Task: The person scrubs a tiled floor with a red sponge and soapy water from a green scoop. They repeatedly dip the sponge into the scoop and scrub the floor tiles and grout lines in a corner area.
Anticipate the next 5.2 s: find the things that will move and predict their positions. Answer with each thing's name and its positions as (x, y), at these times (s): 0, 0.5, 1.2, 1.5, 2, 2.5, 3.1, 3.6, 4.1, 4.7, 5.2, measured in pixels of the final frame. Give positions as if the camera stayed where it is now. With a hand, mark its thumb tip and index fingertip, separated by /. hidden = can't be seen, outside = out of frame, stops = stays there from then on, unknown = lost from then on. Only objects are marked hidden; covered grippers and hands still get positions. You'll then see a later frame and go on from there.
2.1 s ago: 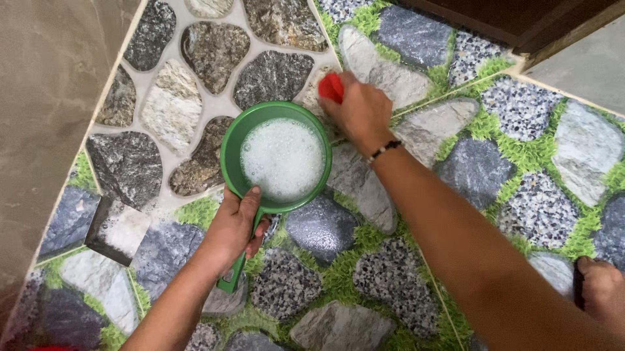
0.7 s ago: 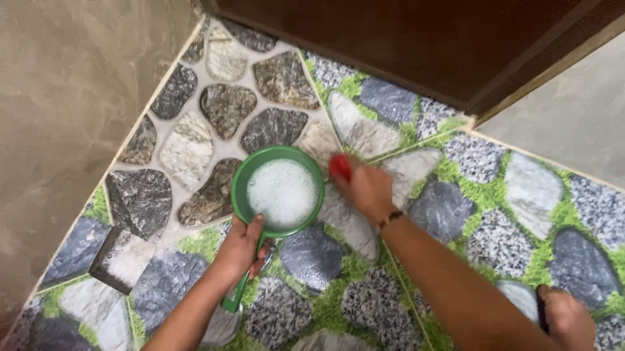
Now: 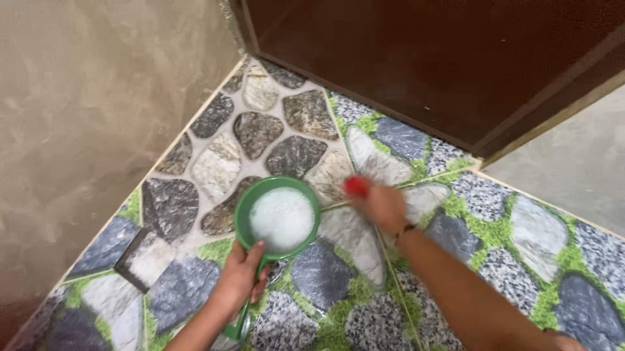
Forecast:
green plastic scoop: (277, 218) (239, 237) (191, 255) (188, 250) (172, 245) (148, 243) (125, 232) (125, 236) (124, 234) (148, 238) (200, 234)
red scrub brush: (356, 187) (298, 203) (263, 226) (252, 236) (285, 171) (287, 161) (226, 220) (205, 255) (192, 274) (211, 275) (258, 254)
left hand: (263, 245)/(259, 245) (234, 268)/(195, 246) (190, 287)/(130, 261) (184, 286)/(127, 265) (175, 282)/(163, 273) (152, 281)/(140, 269) (129, 270)/(121, 260) (130, 272)/(118, 259) (128, 272)/(116, 260) (151, 275)/(139, 261) (197, 270)/(184, 256)
right hand: (351, 199)/(357, 183) (282, 201)/(297, 201) (252, 214)/(257, 214) (238, 223)/(236, 217) (273, 182)/(291, 172) (275, 174)/(285, 164) (218, 234)/(230, 217) (200, 258)/(211, 242) (193, 284)/(201, 271) (213, 283)/(216, 267) (256, 267)/(258, 244)

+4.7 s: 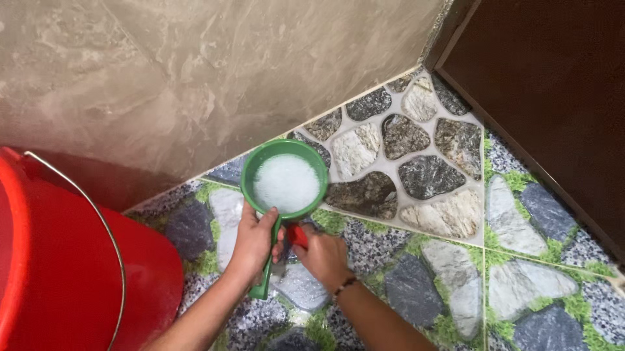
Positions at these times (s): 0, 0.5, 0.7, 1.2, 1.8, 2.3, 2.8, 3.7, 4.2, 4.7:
green plastic scoop: (284, 180) (320, 199) (331, 203) (366, 218) (404, 225) (410, 225) (446, 232) (484, 266) (523, 259) (512, 256)
red scrub brush: (298, 236) (348, 243) (391, 235) (426, 260) (471, 255) (448, 256) (466, 292) (477, 299) (542, 278) outside
left hand: (275, 212)/(267, 195) (307, 229)/(297, 210) (315, 232)/(309, 215) (346, 243)/(337, 215) (380, 247)/(370, 210) (385, 246)/(373, 206) (431, 261)/(408, 200) (468, 296)/(434, 250) (506, 290)/(482, 254) (496, 281)/(464, 245)
right hand: (297, 243)/(304, 231) (343, 254)/(351, 234) (383, 242)/(394, 227) (415, 268)/(425, 248) (462, 263)/(469, 249) (435, 261)/(449, 246) (464, 261)/(460, 259) (472, 302)/(484, 293) (536, 279)/(546, 265) (614, 314)/outside

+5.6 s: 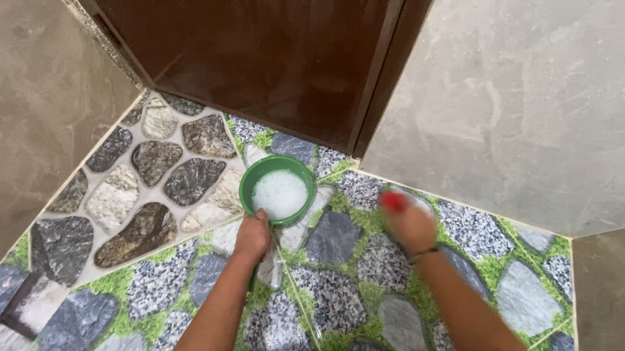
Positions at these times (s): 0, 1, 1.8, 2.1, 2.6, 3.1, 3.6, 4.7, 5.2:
green plastic scoop: (277, 191) (284, 187) (284, 187) (286, 187) (285, 184) (240, 191) (232, 199) (296, 187) (321, 188)
red scrub brush: (393, 202) (374, 190) (449, 209) (344, 228) (327, 224) (326, 186) (313, 178) (353, 201) (448, 203)
left hand: (261, 209)/(261, 219) (267, 202)/(268, 219) (266, 203)/(268, 219) (266, 204)/(265, 220) (266, 201)/(266, 214) (223, 210)/(226, 216) (214, 218)/(217, 222) (280, 204)/(282, 212) (304, 206)/(294, 207)
right hand: (378, 205)/(388, 198) (367, 194)/(378, 186) (432, 209)/(448, 209) (336, 236)/(344, 225) (319, 236)/(333, 234) (316, 191)/(331, 189) (302, 182)/(315, 180) (346, 208)/(355, 195) (436, 206)/(452, 203)

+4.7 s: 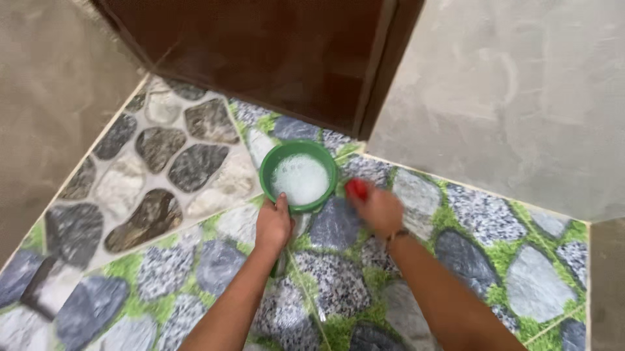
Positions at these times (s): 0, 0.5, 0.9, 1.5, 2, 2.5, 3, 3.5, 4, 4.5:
green plastic scoop: (299, 176) (324, 178) (346, 186) (410, 202) (481, 217) (434, 204) (415, 196) stops
red scrub brush: (356, 190) (453, 192) (396, 180) (466, 216) (459, 265) (553, 247) (566, 247) (567, 237) (528, 229) (463, 224)
left hand: (283, 194)/(285, 202) (307, 195)/(297, 197) (327, 201)/(316, 204) (393, 214)/(377, 209) (473, 253)/(457, 201) (421, 229)/(400, 197) (404, 216)/(386, 196) (408, 214)/(391, 201) (405, 214)/(384, 201) (405, 217)/(389, 209)
right hand: (349, 198)/(359, 184) (441, 195)/(458, 192) (394, 179)/(408, 181) (457, 217)/(473, 216) (479, 229)/(472, 231) (540, 242)/(559, 257) (558, 241)/(572, 258) (556, 230)/(567, 247) (517, 224)/(529, 240) (455, 227)/(467, 218)

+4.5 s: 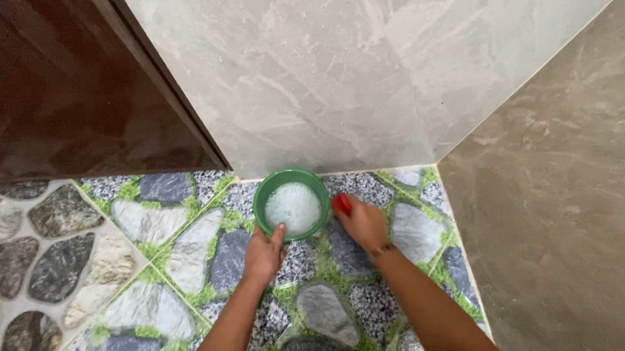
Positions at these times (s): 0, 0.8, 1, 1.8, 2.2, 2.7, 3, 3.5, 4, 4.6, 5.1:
green plastic scoop: (291, 205) (289, 205) (289, 204) (285, 202) (287, 202) (226, 205) (216, 205) (219, 207) (208, 211) (249, 202) (276, 204)
red scrub brush: (342, 205) (416, 211) (404, 192) (438, 210) (404, 168) (360, 178) (323, 200) (260, 239) (281, 214) (330, 220) (364, 214)
left hand: (283, 227)/(272, 223) (280, 223)/(269, 217) (278, 224)/(266, 218) (274, 221)/(266, 220) (276, 222)/(269, 217) (217, 235)/(213, 228) (208, 234)/(208, 231) (211, 233)/(209, 230) (204, 236)/(203, 234) (242, 226)/(239, 223) (269, 227)/(264, 222)
right hand: (335, 211)/(344, 197) (408, 214)/(426, 206) (398, 196)/(411, 194) (427, 210)/(451, 214) (399, 163)/(407, 176) (351, 179)/(366, 181) (259, 200)/(268, 195) (259, 250)/(267, 238) (272, 220)/(291, 225) (322, 225)/(334, 214) (355, 220)/(370, 213)

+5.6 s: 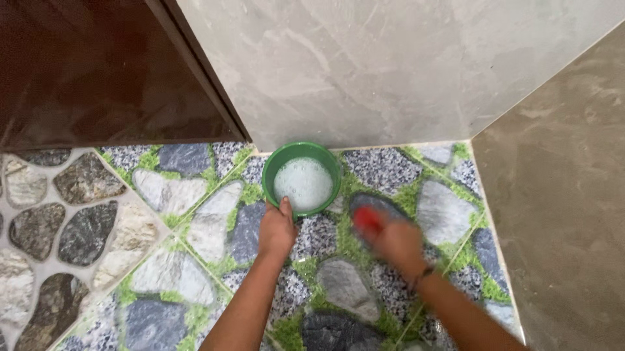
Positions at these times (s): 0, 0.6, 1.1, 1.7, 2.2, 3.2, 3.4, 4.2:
red scrub brush: (367, 221) (389, 190) (435, 226) (462, 178) (391, 164) (420, 228) (442, 228) (460, 160)
left hand: (285, 197)/(273, 192) (285, 199)/(278, 199) (283, 196)/(277, 202) (284, 197)/(278, 204) (283, 197)/(277, 206) (282, 197)/(277, 208) (281, 197)/(276, 207) (277, 199)/(271, 209)
right hand: (360, 233)/(372, 211) (381, 192)/(390, 186) (427, 227)/(442, 216) (451, 183)/(471, 186) (385, 167)/(400, 164) (413, 232)/(430, 226) (435, 230)/(449, 231) (449, 161)/(471, 165)

